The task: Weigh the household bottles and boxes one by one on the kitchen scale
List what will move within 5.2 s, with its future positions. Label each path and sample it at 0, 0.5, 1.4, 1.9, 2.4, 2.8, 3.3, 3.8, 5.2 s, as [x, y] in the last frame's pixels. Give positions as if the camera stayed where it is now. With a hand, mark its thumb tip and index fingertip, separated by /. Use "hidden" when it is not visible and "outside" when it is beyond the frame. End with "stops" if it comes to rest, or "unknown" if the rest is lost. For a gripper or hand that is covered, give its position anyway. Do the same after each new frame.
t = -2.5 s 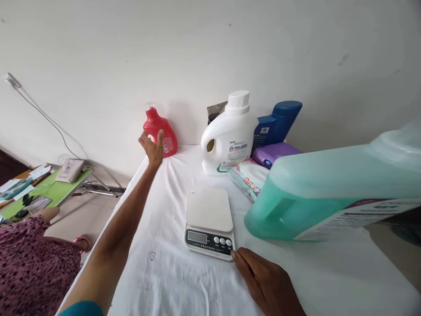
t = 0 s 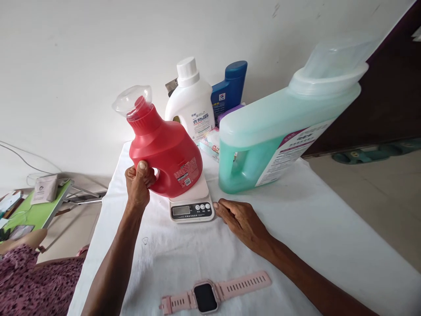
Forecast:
red detergent bottle: [165, 154] [165, 152] [165, 152] [165, 152] [164, 154] [163, 156] [203, 179] [280, 184] [328, 187]
white detergent bottle: [193, 104] [193, 104] [193, 104] [193, 104] [193, 104] [193, 104] [193, 104] [193, 104] [174, 118]
left hand: [143, 160]/[140, 181] [119, 170]/[139, 178] [141, 175]/[141, 190] [134, 174]/[142, 190] unknown
right hand: [214, 203]/[230, 219] [215, 201]/[223, 219] [216, 201]/[221, 218] [215, 200]/[222, 218] [215, 202]/[225, 220] [233, 229]/[258, 250] [254, 256]/[281, 285] [254, 263]/[268, 289] [205, 238]/[215, 249]

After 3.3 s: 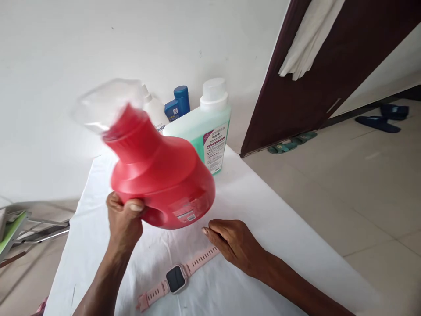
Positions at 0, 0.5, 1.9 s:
red detergent bottle: [160, 174] [217, 171] [244, 168]
white detergent bottle: [154, 111] [154, 111] [136, 130]
left hand: [145, 188]/[127, 212] [213, 182]/[199, 187] [131, 127]/[132, 139]
right hand: [205, 226]/[223, 242] [207, 234]/[219, 250] [176, 229]/[183, 235]

